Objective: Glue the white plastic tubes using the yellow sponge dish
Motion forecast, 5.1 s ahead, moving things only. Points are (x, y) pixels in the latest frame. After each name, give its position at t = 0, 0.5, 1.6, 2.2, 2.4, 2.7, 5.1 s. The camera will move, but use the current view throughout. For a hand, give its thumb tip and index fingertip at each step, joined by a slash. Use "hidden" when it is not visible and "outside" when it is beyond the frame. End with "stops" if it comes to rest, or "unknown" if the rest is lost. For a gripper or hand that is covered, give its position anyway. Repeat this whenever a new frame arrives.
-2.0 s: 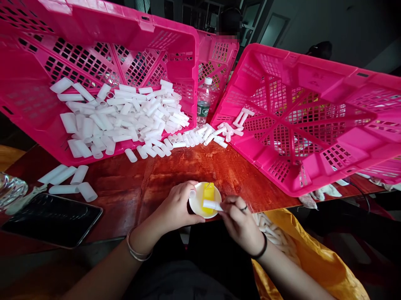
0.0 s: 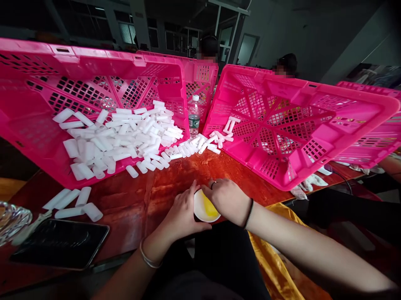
thin wooden toothpick: hidden (208, 190) (217, 189) (221, 210) (220, 198) hidden (207, 191)
right hand: (207, 196)/(204, 191) (211, 188)/(209, 192) (219, 187)/(220, 189) (229, 209)/(226, 215) (228, 197)/(225, 203) (208, 194)/(206, 196) (215, 140)/(213, 137)

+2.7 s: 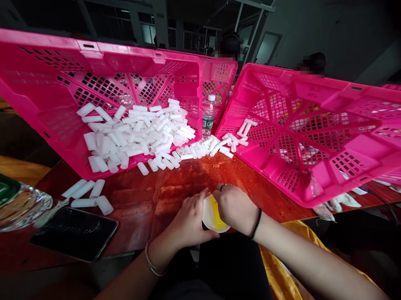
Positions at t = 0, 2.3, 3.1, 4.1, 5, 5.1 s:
narrow white plastic tube: hidden (241, 170) (245, 180) (224, 205) (222, 210) (222, 210)
wide translucent plastic tube: hidden hidden (172, 208) (204, 204) (201, 209) (200, 210)
right hand: (220, 201)/(217, 202) (229, 142)/(226, 139) (254, 178)/(248, 174) (232, 210)/(225, 198) (233, 215)/(228, 212) (233, 216)/(229, 211)

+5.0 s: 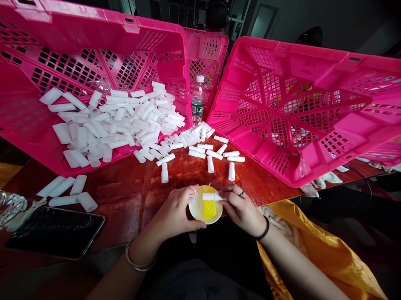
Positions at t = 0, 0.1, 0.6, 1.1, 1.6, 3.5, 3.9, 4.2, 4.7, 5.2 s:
narrow white plastic tube: (214, 197) (214, 197) (217, 197) (254, 179) (219, 196) hidden hidden hidden hidden hidden
narrow white plastic tube: (232, 171) (232, 171) (232, 171) (255, 169) (250, 176) hidden (299, 217) (241, 183) (215, 196) (214, 199)
wide translucent plastic tube: (87, 202) (87, 202) (87, 202) (87, 202) (87, 202) (87, 202) (100, 202) (156, 207) (178, 204) (194, 200)
left hand: (203, 228)/(198, 196) (203, 227)/(198, 196) (203, 228)/(197, 197) (200, 215)/(191, 192) (200, 202)/(204, 191) (159, 220)/(164, 203) (98, 205)/(109, 199) (155, 208)/(154, 209) (176, 206)/(182, 198) (207, 230)/(200, 197)
right hand: (223, 201)/(218, 198) (223, 202)/(218, 198) (224, 200)/(219, 194) (255, 175)/(257, 174) (228, 203)/(223, 198) unknown

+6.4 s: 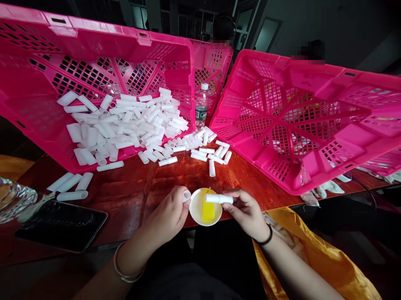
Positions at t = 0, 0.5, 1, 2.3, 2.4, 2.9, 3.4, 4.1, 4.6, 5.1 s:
narrow white plastic tube: (219, 199) (220, 216) hidden hidden hidden hidden hidden hidden hidden hidden
wide translucent plastic tube: (187, 196) (213, 224) hidden hidden hidden hidden hidden hidden hidden hidden
narrow white plastic tube: (212, 168) (212, 168) (212, 168) (216, 205) (216, 205) (215, 207) (218, 205) (248, 254) hidden hidden
wide translucent plastic tube: (72, 196) (72, 196) hidden (170, 201) (171, 200) (193, 201) (188, 203) (227, 260) hidden hidden
narrow white plastic tube: (168, 161) (168, 161) (168, 161) (168, 161) (168, 161) (168, 161) (168, 161) (168, 161) (168, 161) (179, 155)
wide translucent plastic tube: (84, 182) (84, 182) (84, 182) (84, 182) (84, 182) (84, 182) (84, 182) (84, 182) (96, 184) (161, 194)
left hand: (191, 204)/(193, 195) (212, 225)/(211, 230) (118, 169)/(120, 163) (175, 204)/(177, 195) (178, 203)/(180, 199) (205, 232)/(200, 195) (191, 207)/(194, 201) (207, 244)/(203, 240) (105, 186)/(101, 185) (168, 199)/(167, 190)
right hand: (224, 206)/(222, 200) (216, 204)/(220, 221) (248, 190)/(243, 182) (223, 210)/(217, 202) (223, 210)/(218, 203) (222, 212)/(219, 208) (225, 210)/(222, 205) (232, 236)/(230, 244) unknown

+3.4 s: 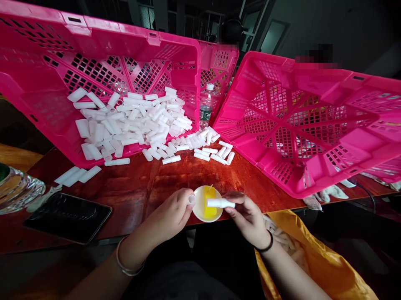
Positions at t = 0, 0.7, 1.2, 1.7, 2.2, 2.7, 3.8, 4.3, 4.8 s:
narrow white plastic tube: (221, 203) (251, 250) hidden hidden hidden hidden hidden hidden hidden
wide translucent plastic tube: (190, 200) (226, 263) hidden hidden hidden hidden hidden hidden hidden
narrow white plastic tube: (171, 159) (171, 159) (171, 159) (183, 153) (216, 203) (218, 205) (221, 205) (223, 219) hidden
wide translucent plastic tube: (90, 174) (90, 174) (102, 178) (165, 191) (178, 198) (186, 196) (193, 198) (213, 222) hidden
left hand: (193, 204)/(197, 199) (210, 240)/(205, 237) (110, 180)/(106, 179) (171, 195)/(170, 186) (179, 200)/(182, 194) (195, 207)/(191, 193) (194, 203)/(196, 198) (215, 226)/(215, 232) (121, 165)/(126, 161)
right hand: (227, 209)/(225, 204) (235, 234)/(232, 241) unknown

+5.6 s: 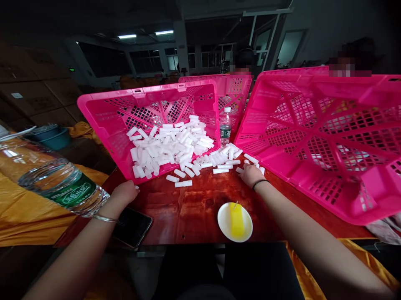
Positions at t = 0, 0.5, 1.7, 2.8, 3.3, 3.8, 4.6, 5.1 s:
narrow white plastic tube: (241, 171) (267, 186) (245, 226) (249, 220) (256, 258) hidden hidden hidden
wide translucent plastic tube: (136, 187) (183, 207) (221, 213) (224, 216) (247, 260) hidden hidden hidden
narrow white plastic tube: (184, 183) (184, 183) (184, 183) (184, 183) (184, 183) (184, 183) (247, 218) (243, 215)
wide translucent plastic tube: (124, 188) (124, 188) (124, 188) (124, 188) (124, 188) (128, 187) (189, 210) (217, 217)
left hand: (138, 189)/(134, 189) (187, 209)/(186, 204) (235, 243)/(228, 211) (220, 219)/(225, 214) (262, 269)/(258, 289) (131, 187)/(128, 185) (194, 213)/(197, 204) (228, 248)/(221, 211)
right hand: (240, 174)/(243, 169) (265, 187)/(264, 183) (254, 229)/(250, 223) (254, 228)/(252, 218) (255, 245)/(256, 259) unknown

